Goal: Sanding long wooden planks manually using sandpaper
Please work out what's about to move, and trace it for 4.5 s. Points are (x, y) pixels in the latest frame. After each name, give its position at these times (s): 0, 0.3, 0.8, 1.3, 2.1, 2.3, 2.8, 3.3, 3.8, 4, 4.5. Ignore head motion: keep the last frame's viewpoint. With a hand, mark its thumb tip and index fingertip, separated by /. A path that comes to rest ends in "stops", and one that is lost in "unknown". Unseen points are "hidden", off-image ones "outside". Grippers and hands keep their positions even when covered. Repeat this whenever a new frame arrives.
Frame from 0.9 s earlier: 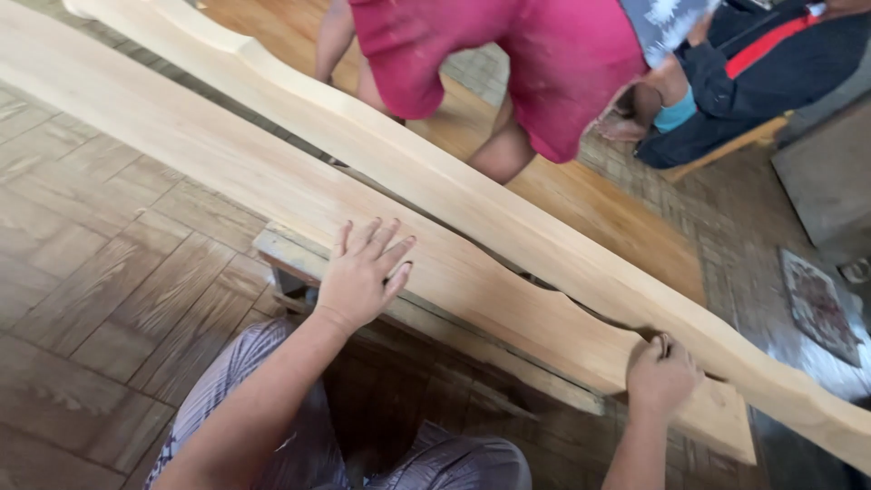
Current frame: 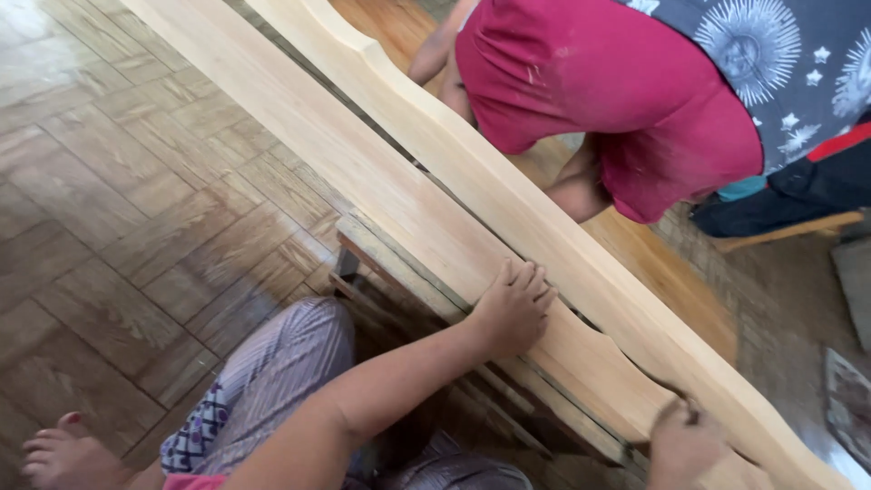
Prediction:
small folded piece of sandpaper: (687, 410) (599, 380) (685, 449) outside (751, 483) (669, 416) (722, 459) (565, 327) (702, 463) (643, 430) (715, 456)
right hand: (680, 404)/(688, 405) (595, 383)/(602, 374) (687, 444)/(684, 439) (746, 488)/(744, 485) (742, 472)/(745, 472) (667, 413)/(665, 406) (716, 448)/(717, 447) (566, 337)/(562, 321) (695, 472)/(697, 460) (625, 435)/(626, 419) (715, 449)/(712, 447)

